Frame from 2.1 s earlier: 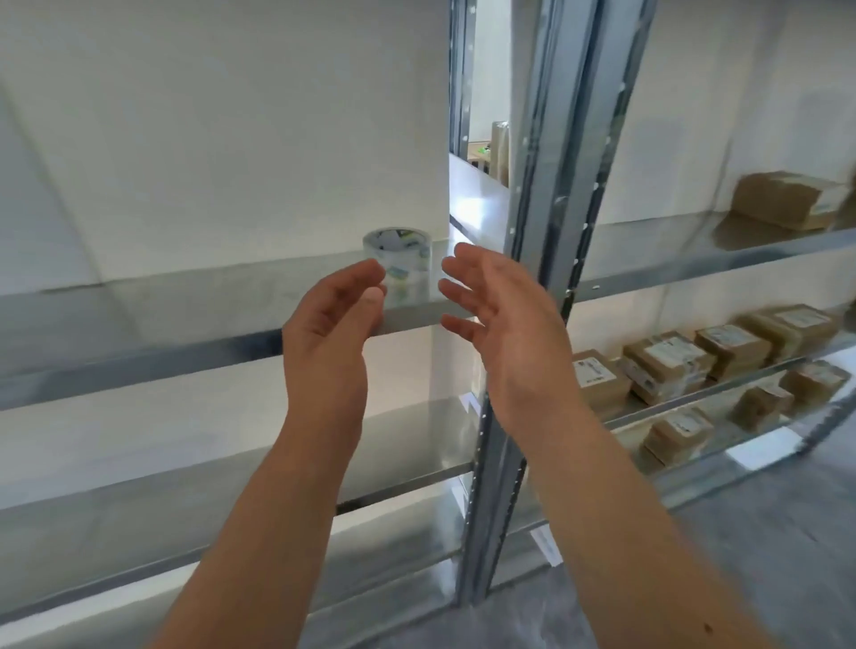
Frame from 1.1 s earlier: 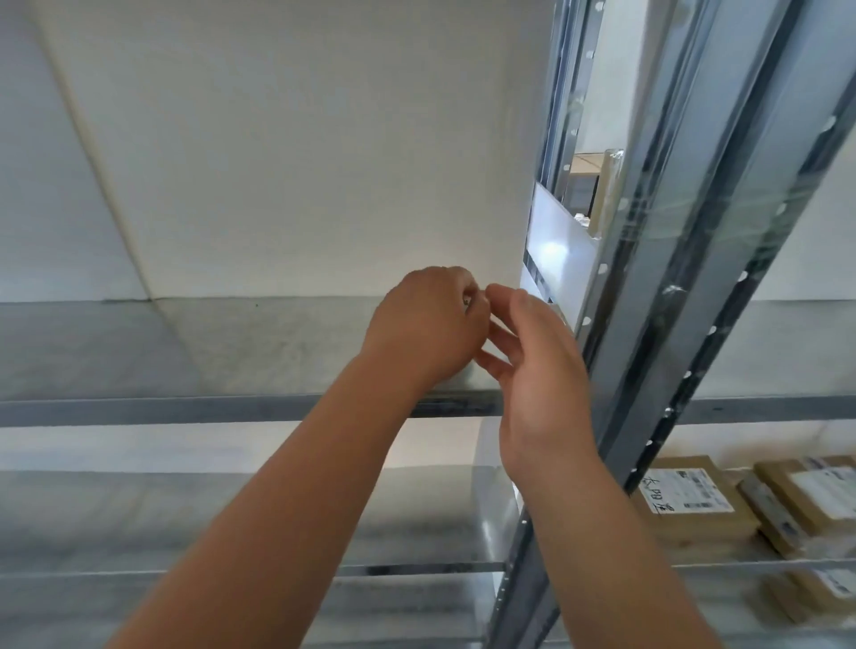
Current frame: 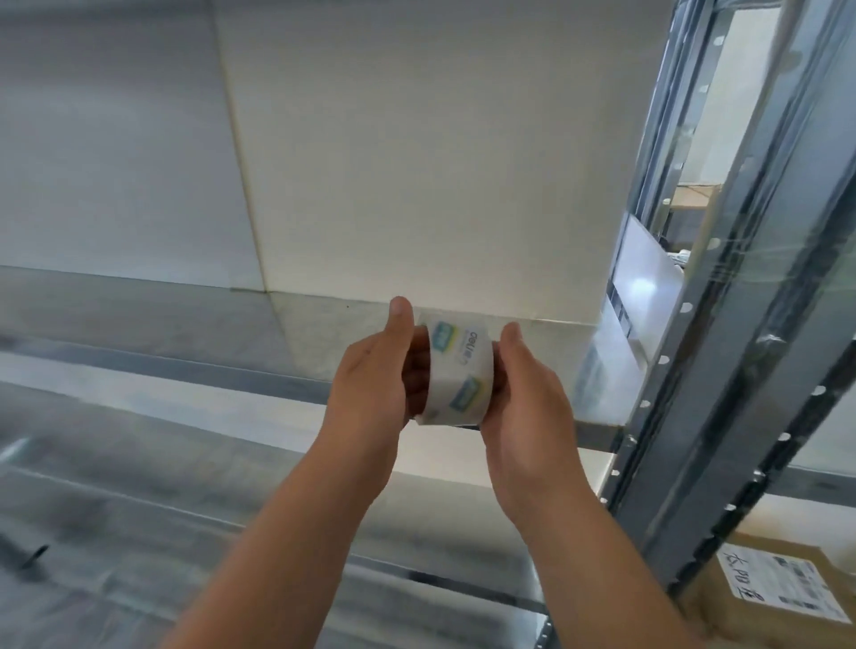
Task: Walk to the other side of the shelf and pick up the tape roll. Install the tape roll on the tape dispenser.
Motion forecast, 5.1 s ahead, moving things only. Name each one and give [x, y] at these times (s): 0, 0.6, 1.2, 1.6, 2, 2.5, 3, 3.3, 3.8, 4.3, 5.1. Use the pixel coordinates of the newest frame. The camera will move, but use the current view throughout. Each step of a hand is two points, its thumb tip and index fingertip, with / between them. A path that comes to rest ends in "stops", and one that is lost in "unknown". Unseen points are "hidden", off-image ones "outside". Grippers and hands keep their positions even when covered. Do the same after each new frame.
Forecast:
clear tape roll with printed label: [455, 373] [33, 530] hidden hidden outside outside outside outside outside outside outside
left hand: [395, 300]/[444, 334] outside unknown
right hand: [509, 327]/[444, 339] [55, 459]/outside unknown

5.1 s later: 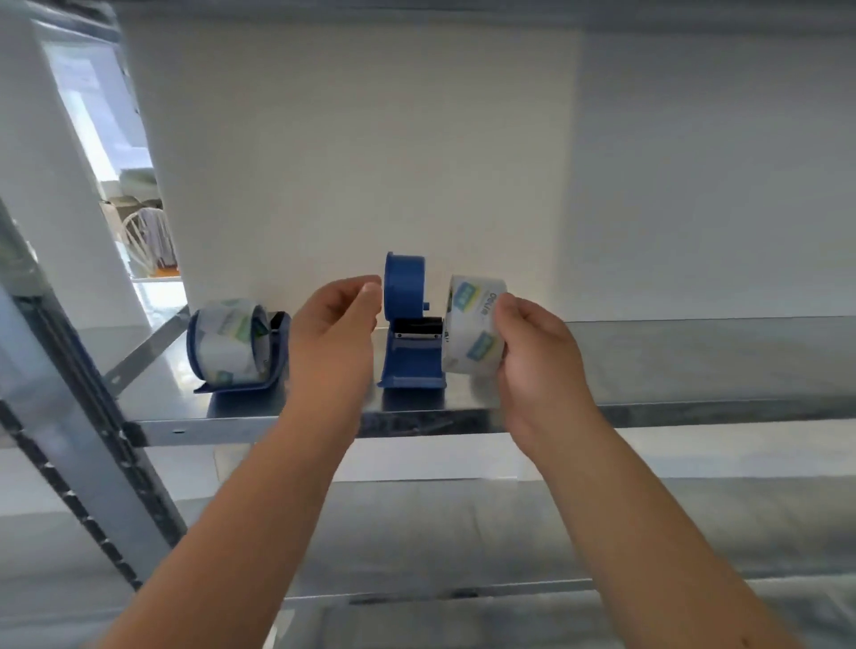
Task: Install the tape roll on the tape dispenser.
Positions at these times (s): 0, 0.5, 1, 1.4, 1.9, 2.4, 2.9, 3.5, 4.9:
clear tape roll with printed label: [473, 325] [440, 293] [416, 289] [412, 289] [428, 295] [409, 305] [411, 308] [411, 315] [430, 325]
blue tape dispenser: [409, 328] [410, 330] [414, 349] [416, 353] [426, 355] [402, 242] [392, 235] [385, 246] [407, 249]
left hand: [367, 286]/[382, 284] [380, 259]/[386, 259] [385, 268]/[412, 264] [382, 280]/[406, 289] [386, 256]/[418, 303] [412, 290]/[417, 311] [409, 298]/[395, 334] [409, 309]/[417, 322] [416, 296]/[426, 269]
right hand: [496, 303]/[475, 305] [465, 273]/[449, 296] [442, 272]/[427, 295] [421, 264]/[402, 277] [434, 313]/[417, 292] [428, 363]/[414, 338] [421, 247]/[422, 263] [436, 229]/[425, 243] [452, 224]/[463, 227]

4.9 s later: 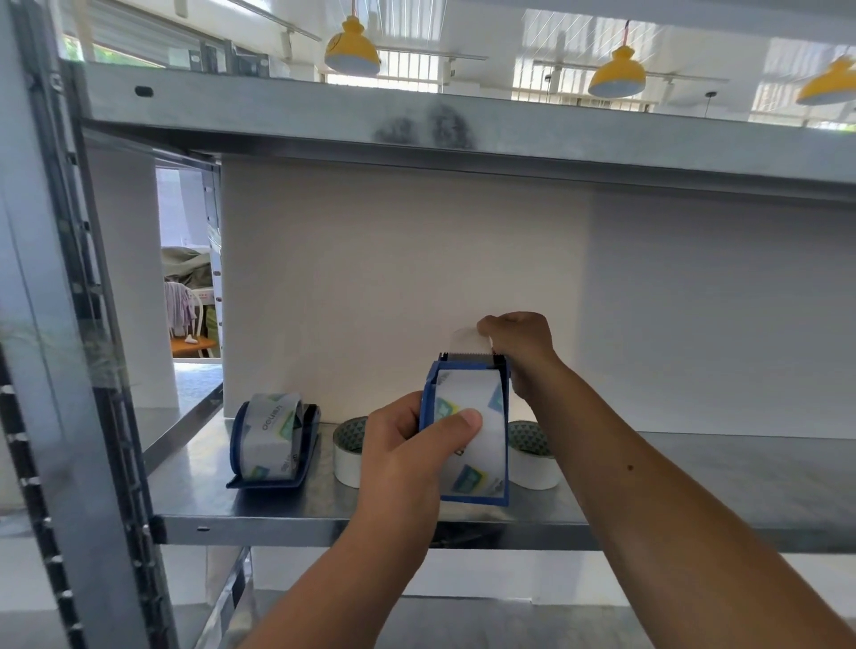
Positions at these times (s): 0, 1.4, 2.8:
clear tape roll with printed label: [469, 435] [461, 391] [472, 446]
blue tape dispenser: [461, 369] [469, 451] [476, 491]
left hand: [480, 419]/[484, 391] [452, 350]/[471, 377] [468, 418]/[475, 444]
right hand: [483, 335]/[494, 339] [491, 415]/[457, 419] [504, 470]/[498, 479]

